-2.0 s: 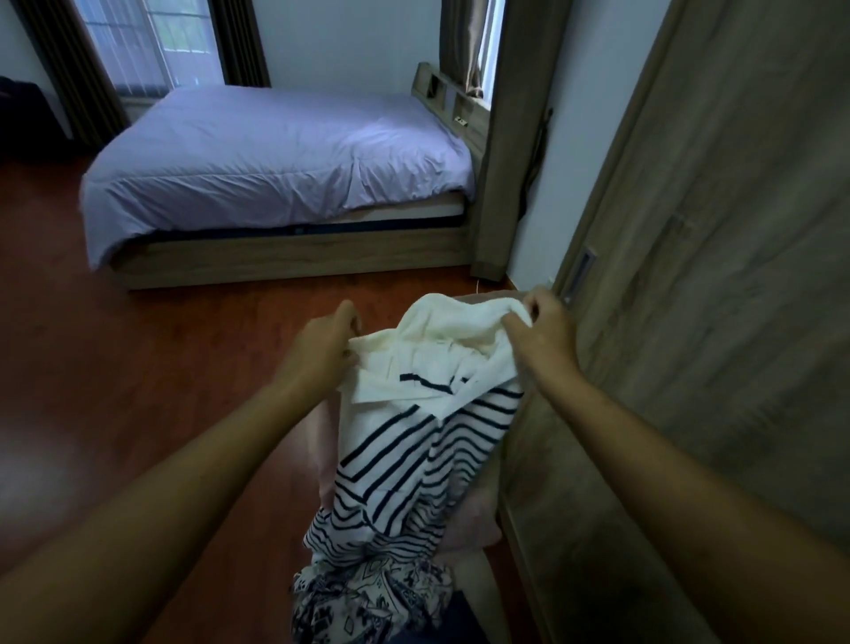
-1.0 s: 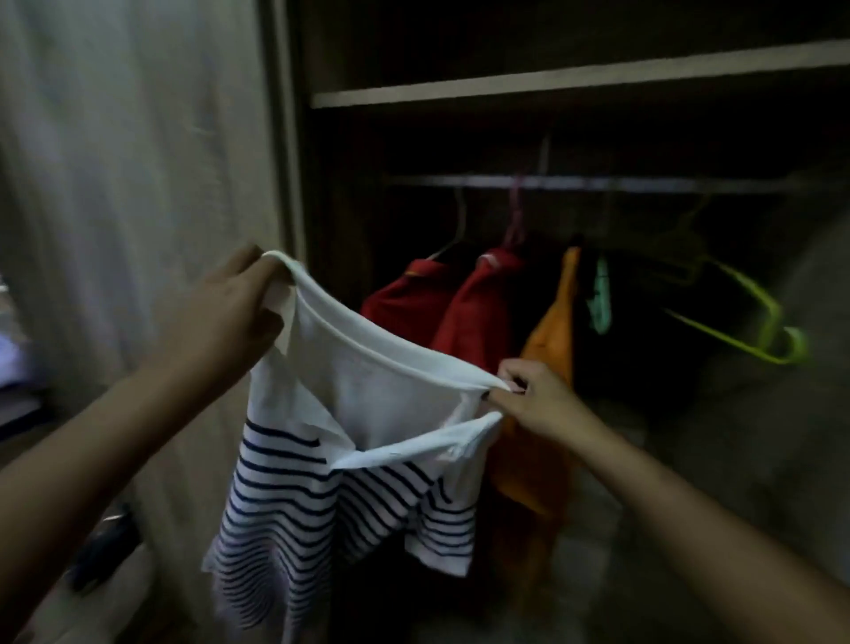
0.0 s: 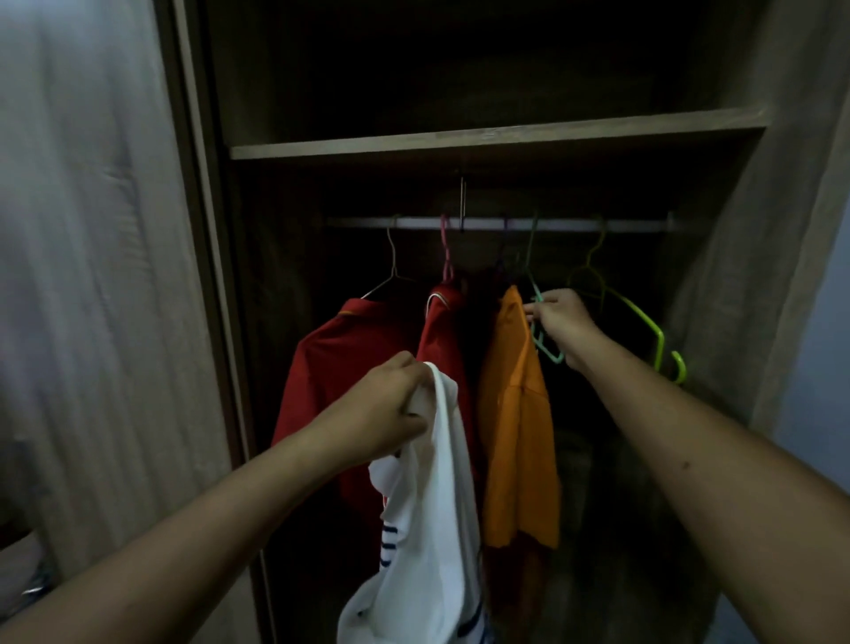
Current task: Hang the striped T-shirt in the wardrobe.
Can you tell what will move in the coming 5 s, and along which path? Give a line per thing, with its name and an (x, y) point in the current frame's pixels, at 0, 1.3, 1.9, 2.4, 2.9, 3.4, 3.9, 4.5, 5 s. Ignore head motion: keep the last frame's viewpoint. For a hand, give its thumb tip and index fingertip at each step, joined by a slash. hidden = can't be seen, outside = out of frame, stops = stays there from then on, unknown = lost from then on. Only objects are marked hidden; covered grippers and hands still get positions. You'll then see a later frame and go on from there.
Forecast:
white and navy striped T-shirt: (425, 531) (437, 617) (448, 643) (469, 643) (397, 580) (341, 517) (441, 552) (619, 562) (569, 442)
mint green plastic hanger: (542, 325) (555, 381) (497, 501) (442, 463) (404, 423) (384, 389) (460, 369) (533, 369) (552, 262)
orange shirt: (518, 418) (518, 418) (518, 418) (518, 418) (518, 418) (518, 418) (518, 418) (452, 350) (414, 383)
left hand: (419, 409)/(436, 384) (421, 423)/(444, 407) (311, 449)/(345, 429) (358, 453)/(378, 428) (338, 427)/(337, 433) (317, 389)/(308, 390) (405, 369)/(406, 376) (463, 363)/(454, 364) (396, 372)/(414, 358)
right hand: (534, 311)/(521, 311) (605, 395)/(559, 419) (487, 518)/(529, 573) (440, 445)/(438, 454) (462, 445)/(481, 458) (485, 391)/(478, 404) (583, 438)/(557, 424) (663, 402)/(650, 399) (590, 265)/(600, 271)

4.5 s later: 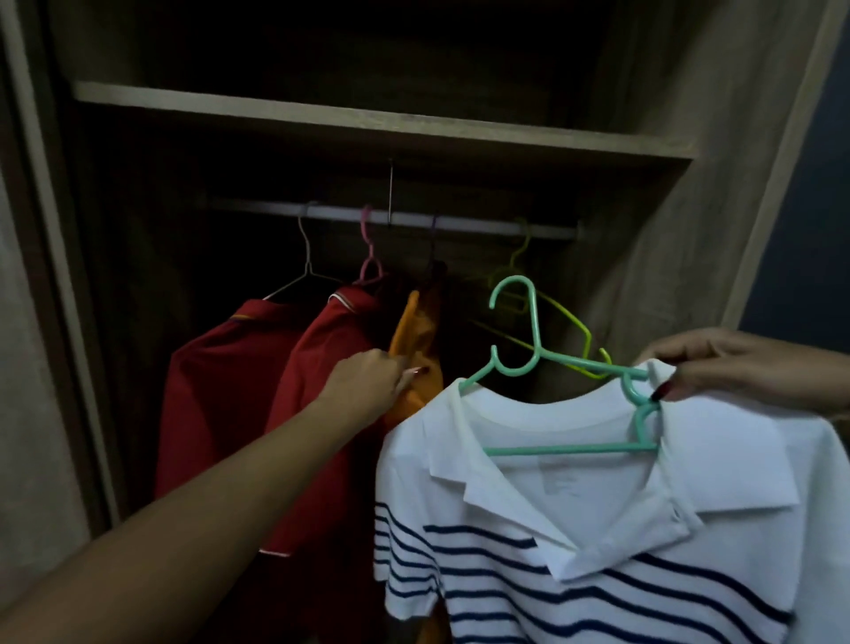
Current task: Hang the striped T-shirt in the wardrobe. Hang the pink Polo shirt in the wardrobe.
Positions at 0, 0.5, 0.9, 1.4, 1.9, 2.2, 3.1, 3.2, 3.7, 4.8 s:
white and navy striped T-shirt: (611, 551) (541, 451) (470, 447) (484, 427) stops
mint green plastic hanger: (538, 378) (522, 263) (489, 281) hidden hidden hidden hidden hidden hidden (523, 295)
pink polo shirt: outside outside outside outside outside hidden hidden hidden hidden (430, 563)
orange shirt: (417, 359) (378, 404) (368, 423) (432, 414) stops
left hand: (412, 369)/(398, 370) (334, 386)/(355, 368) (320, 423)/(356, 395) (73, 519)/(109, 473) unknown
right hand: (657, 401)/(630, 396) (553, 268)/(557, 273) (493, 316)/(505, 317) (191, 423)/(174, 422) outside unknown

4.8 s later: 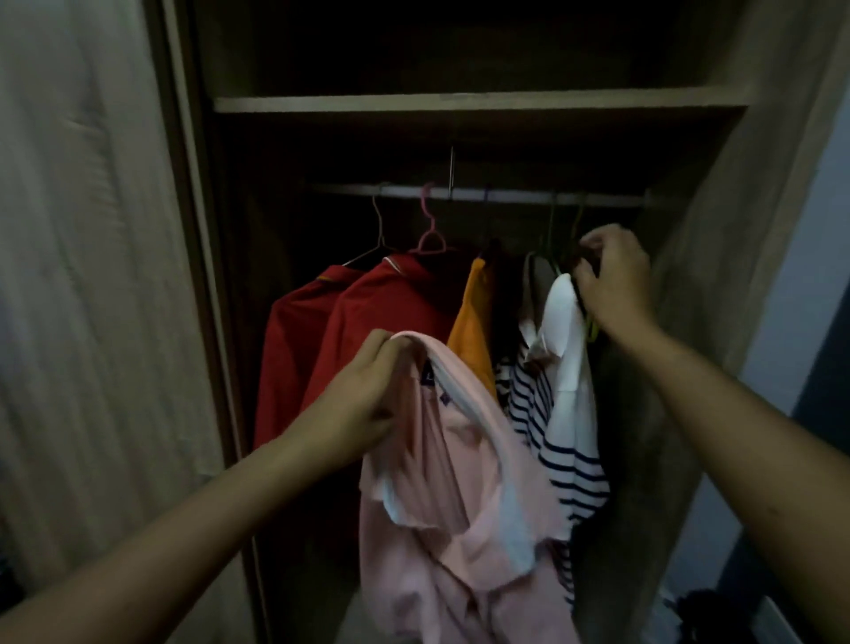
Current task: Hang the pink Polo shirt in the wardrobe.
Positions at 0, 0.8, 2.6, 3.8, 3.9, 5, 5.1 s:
white and navy striped T-shirt: (555, 412) (555, 412) (555, 412) (472, 345) (463, 354) (474, 416) (476, 436)
pink polo shirt: (458, 498) (391, 507) (505, 594) (647, 445) (657, 434) (575, 442) (575, 442)
lime green plastic hanger: (588, 285) (566, 379) (485, 451) (598, 288) (605, 277) (594, 228) (594, 228)
left hand: (388, 411)/(417, 340) (381, 396)/(394, 338) (405, 446)/(389, 458) (463, 356)/(446, 333) (456, 352)/(440, 327) (426, 398)/(422, 359) (402, 424)/(399, 385)
right hand: (580, 261)/(584, 243) (569, 363)/(583, 353) (498, 427)/(492, 434) unknown

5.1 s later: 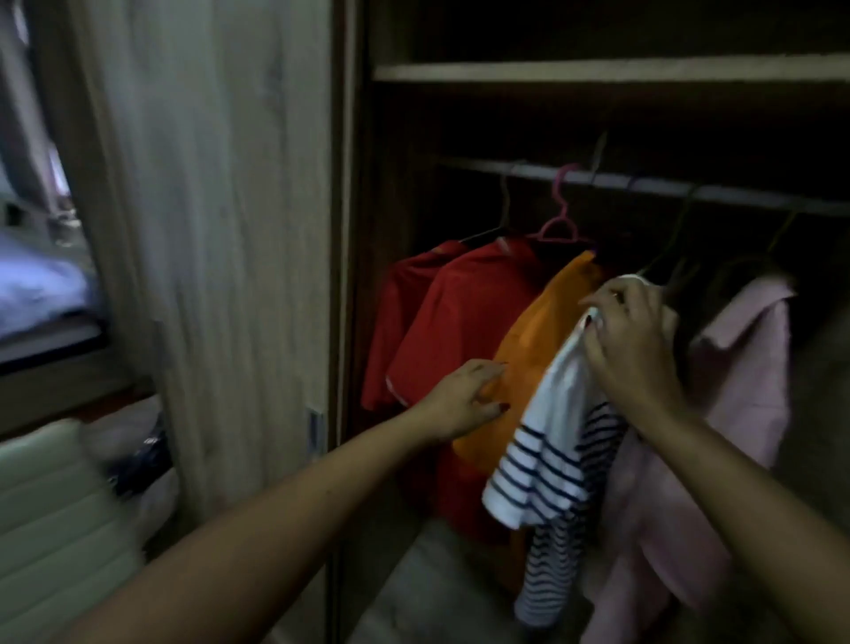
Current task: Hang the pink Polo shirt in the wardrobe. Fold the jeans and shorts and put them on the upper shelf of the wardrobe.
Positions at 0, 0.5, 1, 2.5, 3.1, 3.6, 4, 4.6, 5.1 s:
left hand: (491, 413)/(493, 374) outside outside outside outside outside unknown
right hand: (580, 335)/(575, 313) (200, 564)/(191, 565) outside outside outside outside unknown

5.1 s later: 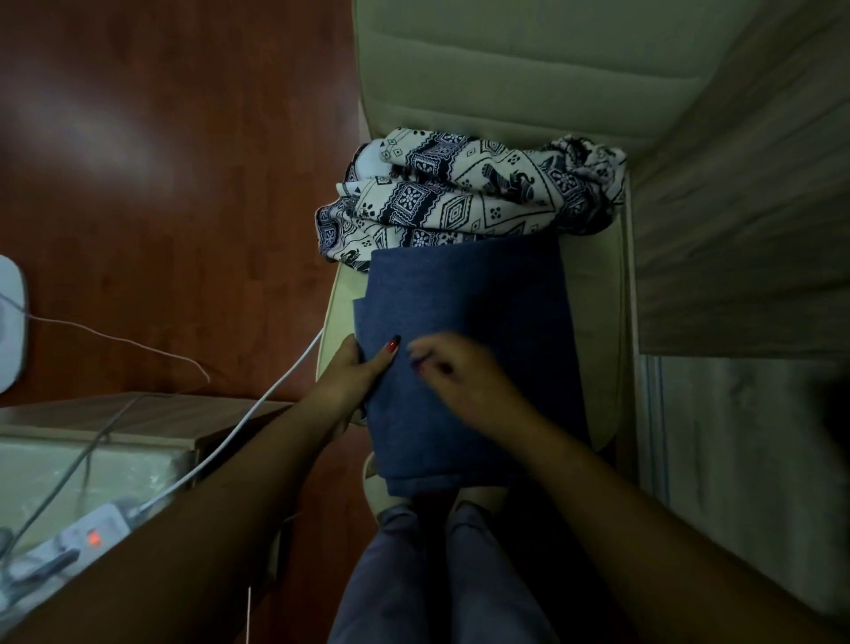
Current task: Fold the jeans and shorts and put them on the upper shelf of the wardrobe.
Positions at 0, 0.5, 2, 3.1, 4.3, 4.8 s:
black and white patterned shorts: (465, 193) (458, 189) (452, 287) hidden hidden hidden
left hand: (401, 331)/(389, 333) (389, 318)/(380, 312) (471, 355)/(453, 303) unknown
right hand: (423, 360)/(414, 341) (570, 179)/(593, 166) (478, 390)/(469, 379) (540, 176)/(549, 120) unknown

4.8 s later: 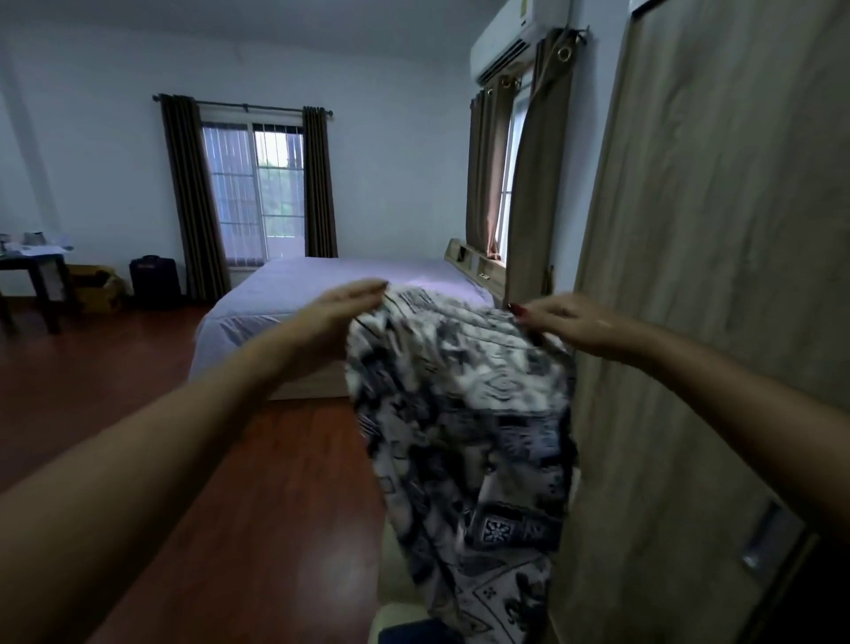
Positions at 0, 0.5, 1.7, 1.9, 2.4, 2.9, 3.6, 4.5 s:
black and white patterned shorts: (471, 451) (433, 488) (495, 516) (455, 499) (424, 461) (433, 492) (408, 492) (456, 429)
right hand: (510, 319)/(530, 346) (531, 359)/(537, 369) (488, 353)/(509, 355) (512, 385)/(534, 418) (522, 351)/(528, 352) (497, 338)/(517, 319) (440, 349)/(436, 330) (482, 249)/(506, 266)

